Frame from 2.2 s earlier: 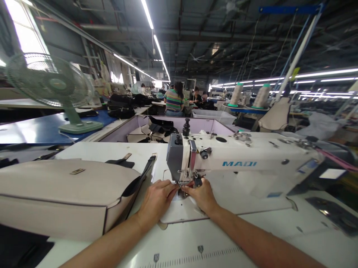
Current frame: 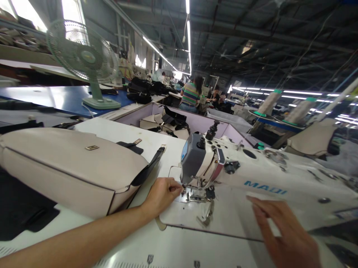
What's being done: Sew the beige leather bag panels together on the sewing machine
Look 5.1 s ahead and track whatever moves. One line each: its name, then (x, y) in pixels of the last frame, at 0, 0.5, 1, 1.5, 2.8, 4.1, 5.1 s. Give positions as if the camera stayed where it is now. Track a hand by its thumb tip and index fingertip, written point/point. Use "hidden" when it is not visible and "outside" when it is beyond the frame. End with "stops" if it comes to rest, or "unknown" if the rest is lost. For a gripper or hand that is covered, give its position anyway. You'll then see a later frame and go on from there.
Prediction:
left hand: (181, 189)/(183, 196) (181, 188)/(182, 197) (181, 188)/(184, 195) (181, 189)/(184, 195) (185, 195)/(185, 193) (187, 186)/(183, 190) (117, 168)/(123, 154)

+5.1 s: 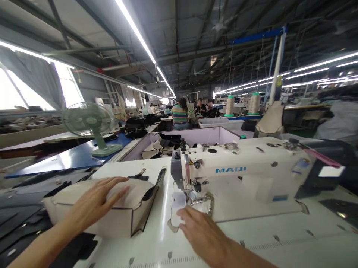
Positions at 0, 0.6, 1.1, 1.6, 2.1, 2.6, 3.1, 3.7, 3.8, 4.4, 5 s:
beige leather bag panel assembly: (103, 205) (108, 219) (126, 220) (128, 214) (131, 217) (132, 214) (133, 211) stops
left hand: (128, 192)/(130, 182) (162, 211)/(163, 196) (154, 212)/(172, 196) (168, 207)/(175, 209) (174, 210)/(176, 212) (176, 210)/(178, 213) (177, 209)/(177, 214) (179, 205)/(177, 212) stops
right hand: (186, 219)/(177, 212) (171, 242)/(172, 241) (180, 243)/(181, 243) (176, 252)/(182, 254) (181, 236)/(173, 240) (183, 231)/(172, 231) (187, 231)/(175, 228) (184, 226)/(172, 225) (184, 224)/(173, 223) (186, 228)/(175, 227) (187, 224)/(176, 225)

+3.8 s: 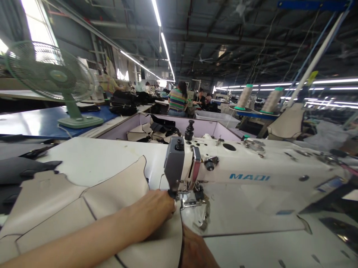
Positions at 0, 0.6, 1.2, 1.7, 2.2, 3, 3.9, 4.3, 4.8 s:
right hand: (172, 238)/(157, 235) (174, 242)/(159, 239) (177, 237)/(161, 237) (175, 239)/(160, 240) (175, 237)/(160, 242) (175, 238)/(165, 243) (205, 186)/(203, 195) (196, 202)/(195, 207) (185, 234)/(174, 229)

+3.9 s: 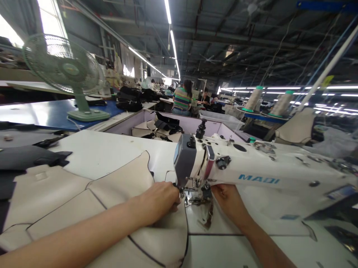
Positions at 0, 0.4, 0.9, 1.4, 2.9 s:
beige leather bag panel assembly: (106, 203) (107, 201) (104, 201) (70, 236) (98, 207)
left hand: (174, 206)/(173, 209) (172, 207)/(172, 211) (173, 204)/(173, 208) outside/(175, 233) (179, 243)/(176, 239)
right hand: (210, 185)/(208, 194) (202, 200)/(200, 205) (189, 230)/(179, 225) (182, 254)/(177, 234) outside/(150, 222)

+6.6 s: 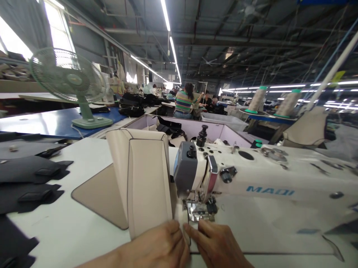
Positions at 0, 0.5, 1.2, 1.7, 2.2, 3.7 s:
beige leather bag panel assembly: (144, 185) (147, 170) (138, 166) (150, 169) (156, 165) (150, 160)
left hand: (183, 252)/(183, 251) (185, 231)/(181, 234) (171, 223)/(172, 222) (178, 239)/(173, 239) (179, 224)/(174, 228) unknown
right hand: (194, 239)/(187, 231) (190, 230)/(187, 236) (184, 229)/(187, 233) (189, 238)/(184, 223) (189, 234)/(184, 221) (195, 236)/(188, 236)

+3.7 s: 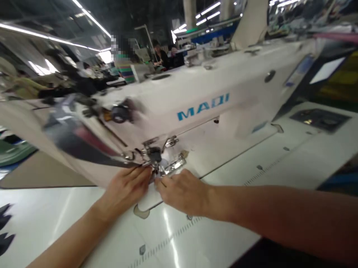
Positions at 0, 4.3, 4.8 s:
black-lined bag panel with strap: hidden (70, 225) (74, 241)

